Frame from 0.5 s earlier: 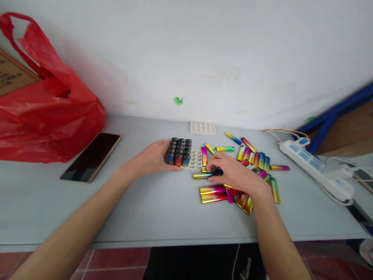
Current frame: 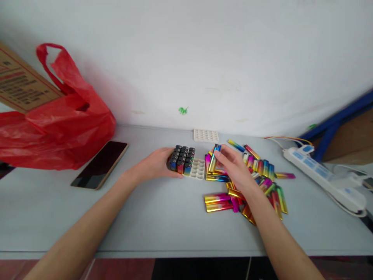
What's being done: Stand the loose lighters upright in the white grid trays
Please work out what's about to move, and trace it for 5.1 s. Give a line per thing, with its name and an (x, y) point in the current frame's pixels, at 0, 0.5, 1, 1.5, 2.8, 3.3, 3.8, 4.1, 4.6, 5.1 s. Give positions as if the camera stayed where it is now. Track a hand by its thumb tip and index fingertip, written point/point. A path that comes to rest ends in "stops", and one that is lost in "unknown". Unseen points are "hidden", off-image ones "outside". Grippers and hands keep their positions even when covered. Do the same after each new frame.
blue and gold lighter: (214, 159) (214, 155) (218, 160) (215, 161) (198, 155) stops
blue and gold lighter: (217, 178) (217, 178) (217, 178) (217, 178) (217, 178) (216, 175) (211, 160) (212, 159) (220, 160) (220, 161)
right hand: (212, 152)/(213, 157) (205, 152)/(208, 166) (208, 157)/(214, 169) (206, 158)/(211, 168) (208, 163)/(207, 163) (219, 180)/(218, 176) (209, 160)/(210, 159) (212, 151)/(207, 157) (208, 158)/(215, 170) (208, 158)/(213, 169)

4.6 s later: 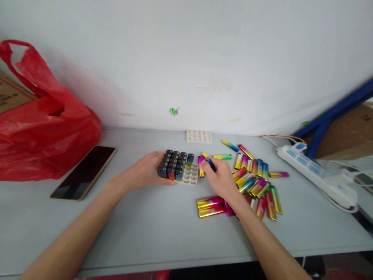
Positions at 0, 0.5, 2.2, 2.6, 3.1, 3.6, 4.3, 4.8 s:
blue and gold lighter: (211, 164) (211, 165) (189, 163) stops
red and gold lighter: (212, 212) (212, 212) (210, 210) (213, 188) (210, 153) (211, 155) (215, 162) (209, 163)
magenta and gold lighter: (210, 202) (210, 202) (208, 203) (207, 192) stops
right hand: (200, 161)/(208, 173) (200, 160)/(205, 172) (217, 209)/(211, 198) (215, 191)/(211, 186) (208, 140)/(206, 151) (206, 147)/(207, 161) (204, 156)/(213, 170) (203, 162)/(212, 173)

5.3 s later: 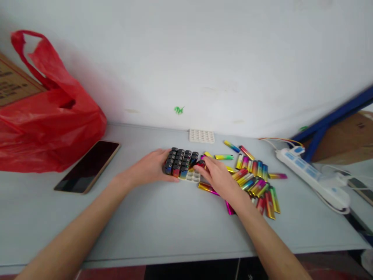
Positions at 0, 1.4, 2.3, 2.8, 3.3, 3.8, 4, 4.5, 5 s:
green and gold lighter: (224, 157) hidden (210, 164) (208, 162) (196, 169) (192, 168) stops
blue and gold lighter: (232, 146) (232, 146) (232, 146) (232, 146) (232, 146) (232, 146) (232, 146) (221, 151) (224, 160)

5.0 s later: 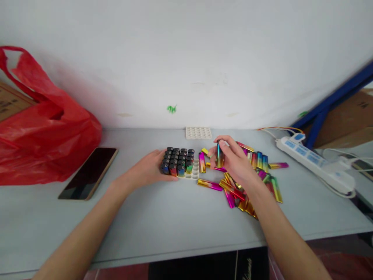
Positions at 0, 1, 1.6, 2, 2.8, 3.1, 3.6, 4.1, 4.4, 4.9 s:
blue and gold lighter: (219, 155) (210, 163) (208, 156) (193, 170) (187, 172) stops
silver and gold lighter: (235, 154) (235, 154) (235, 154) (235, 154) (235, 154) (233, 151) (224, 144) (210, 159) (208, 160) (212, 157)
right hand: (218, 141)/(214, 144) (199, 159)/(209, 171) (200, 157)/(202, 163) (192, 171)/(193, 171) (200, 158)/(211, 170) (231, 151)/(231, 147) (217, 147)/(216, 148) (199, 156)/(213, 171) (200, 160)/(211, 170) (205, 156)/(214, 167)

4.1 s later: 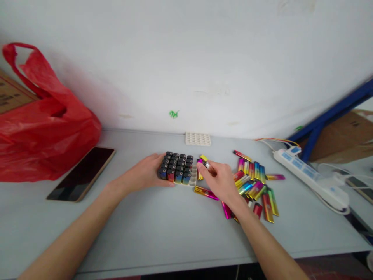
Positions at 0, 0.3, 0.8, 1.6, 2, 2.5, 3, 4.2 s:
silver and gold lighter: (209, 167) (207, 168) (211, 166) (198, 165) (194, 161) stops
magenta and gold lighter: (200, 170) (200, 170) (200, 170) (200, 170) (200, 170) (199, 170) (199, 168) (216, 162)
left hand: (175, 184)/(173, 165) (175, 184)/(173, 164) (174, 184)/(171, 167) (172, 183)/(171, 166) (174, 184)/(173, 165) (172, 188)/(170, 170) (167, 186)/(164, 168) unknown
right hand: (197, 163)/(211, 179) (199, 167)/(208, 179) (203, 163)/(212, 176) (196, 165)/(200, 173) (203, 165)/(200, 162) (199, 169)/(202, 167) (199, 171)/(200, 172) (204, 157)/(215, 173)

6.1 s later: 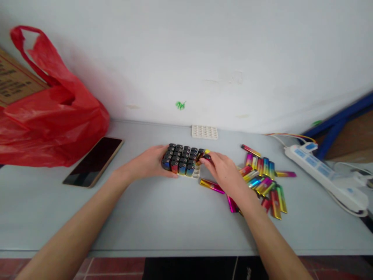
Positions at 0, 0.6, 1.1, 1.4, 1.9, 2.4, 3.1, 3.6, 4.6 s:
red and gold lighter: (251, 151) (251, 151) (251, 151) (249, 147) (231, 139) (220, 158) (217, 157) (202, 163) (196, 162)
magenta and gold lighter: (249, 159) (249, 159) (249, 159) (249, 159) (249, 159) (249, 159) (249, 159) (249, 159) (243, 151)
right hand: (200, 160)/(203, 164) (197, 163)/(201, 161) (253, 145)/(251, 141) (245, 146)/(241, 144) (223, 137)/(221, 140) (211, 155)/(219, 166) (207, 154)/(211, 162) (203, 163)/(206, 172) (234, 149)/(233, 150)

